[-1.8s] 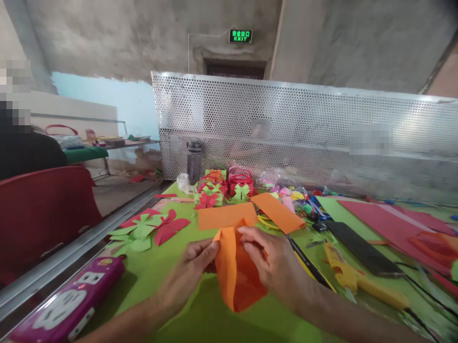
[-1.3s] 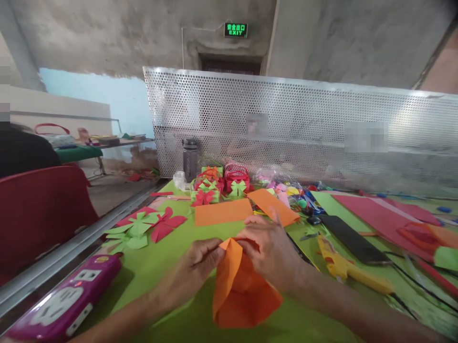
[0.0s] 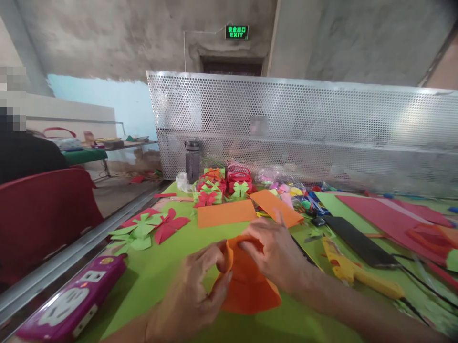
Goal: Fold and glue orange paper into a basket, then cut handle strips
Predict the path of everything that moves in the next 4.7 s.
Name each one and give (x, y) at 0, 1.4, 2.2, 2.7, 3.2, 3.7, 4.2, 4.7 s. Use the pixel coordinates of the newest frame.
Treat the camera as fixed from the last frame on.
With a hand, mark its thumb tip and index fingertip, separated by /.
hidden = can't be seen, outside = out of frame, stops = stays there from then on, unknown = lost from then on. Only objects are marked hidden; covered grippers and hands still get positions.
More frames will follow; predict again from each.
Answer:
folded orange paper basket: (247, 277) (241, 282) (241, 285) (238, 282) (233, 272) (237, 273) (234, 276) (236, 285)
left hand: (222, 271)/(224, 271) (222, 276)/(235, 261) (226, 282)/(243, 262) (230, 259)/(245, 249) (223, 282)/(227, 241) (233, 299)/(233, 248) (235, 304)/(235, 253) (222, 306)/(230, 255)
right hand: (242, 240)/(244, 249) (240, 243)/(241, 256) (245, 244)/(240, 258) (243, 243)/(235, 254) (240, 246)/(236, 256) (250, 256)/(240, 266) (249, 258)/(239, 263) (247, 264)/(234, 263)

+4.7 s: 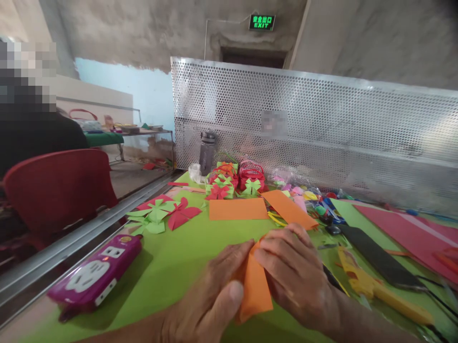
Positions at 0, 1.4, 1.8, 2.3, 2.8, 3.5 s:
left hand: (239, 299)/(250, 251) (250, 270)/(267, 251) (253, 267)/(272, 258) (253, 265)/(270, 257) (248, 261)/(263, 258) (249, 260)/(252, 267)
right hand: (266, 262)/(253, 259) (262, 258)/(252, 269) (263, 254)/(253, 267) (262, 249)/(258, 267) (258, 254)/(256, 239) (250, 254)/(256, 266)

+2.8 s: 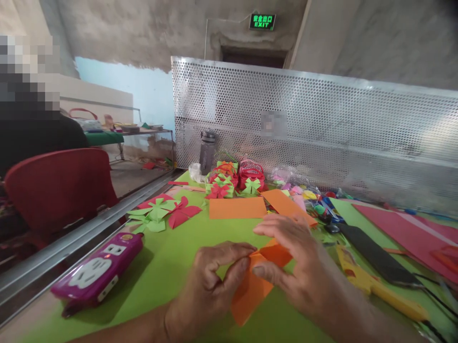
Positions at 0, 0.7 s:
left hand: (247, 258)/(263, 256) (249, 257)/(251, 263)
right hand: (258, 251)/(256, 237) (250, 251)/(256, 262)

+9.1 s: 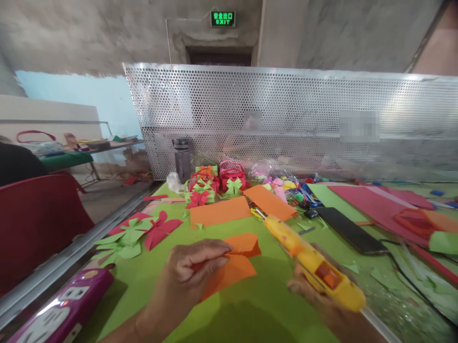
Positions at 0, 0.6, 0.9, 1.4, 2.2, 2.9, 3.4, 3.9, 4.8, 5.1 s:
folded orange paper basket: (230, 264) (229, 279) (221, 275) (220, 280) (219, 284) (223, 277) (219, 278) (221, 270) (216, 261) (223, 267)
yellow hot glue gun: hidden (262, 244) (259, 242) (257, 251) (256, 255) (261, 240) (247, 247) (253, 246) (282, 207) (272, 214)
left hand: (227, 258)/(236, 255) (227, 266)/(237, 266) (226, 267)/(232, 272) (231, 270)/(235, 273) (229, 273)/(233, 279) (222, 259)/(222, 269) (232, 265)/(236, 270) (219, 258)/(222, 264) (201, 225)/(196, 227) (208, 227)/(205, 230)

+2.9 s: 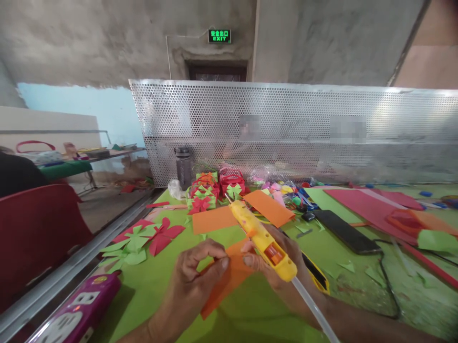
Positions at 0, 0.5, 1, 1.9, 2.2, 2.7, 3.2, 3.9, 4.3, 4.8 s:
folded orange paper basket: (229, 274) (225, 276) (226, 269) (221, 261) (228, 267) (235, 260) (229, 263) stops
yellow hot glue gun: (262, 239) (250, 247) (255, 246) (280, 209) (271, 216) (264, 231) (259, 240) (255, 238) stops
left hand: (227, 259)/(227, 268) (237, 264)/(240, 269) (224, 258)/(227, 263) (207, 228)/(201, 231) (212, 230)/(209, 233) (231, 259)/(231, 254) (235, 264)/(243, 261) (240, 272)/(248, 266) (241, 279)/(247, 263) (246, 274)/(244, 283)
right hand: (245, 254)/(248, 253) (242, 260)/(239, 238) (245, 254)/(247, 229) (258, 228)/(256, 227) (251, 240)/(253, 239) (251, 250)/(251, 241) (243, 262)/(246, 249) (250, 258)/(245, 240) (254, 258)/(244, 232) (258, 259)/(247, 227)

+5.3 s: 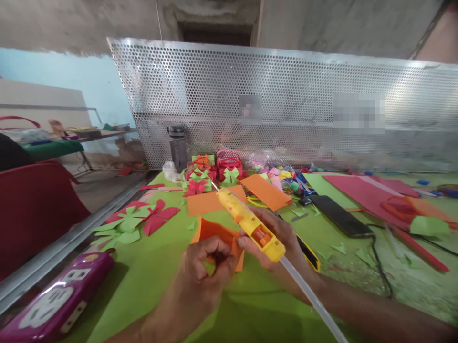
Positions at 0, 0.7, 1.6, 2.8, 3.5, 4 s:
folded orange paper basket: (220, 242) (226, 250) (223, 253) (225, 260) (226, 256) (225, 265)
yellow hot glue gun: (250, 223) (250, 228) (251, 232) (250, 242) (250, 237) (247, 239)
left hand: (233, 257)/(232, 273) (232, 250)/(241, 257) (235, 252)/(231, 251) (235, 252)/(232, 241) (227, 243)/(232, 240) (230, 245)/(234, 257)
right hand: (245, 241)/(240, 215) (247, 245)/(242, 218) (238, 250)/(239, 227) (239, 253)/(240, 221) (243, 257)/(242, 217) (236, 255)/(238, 218)

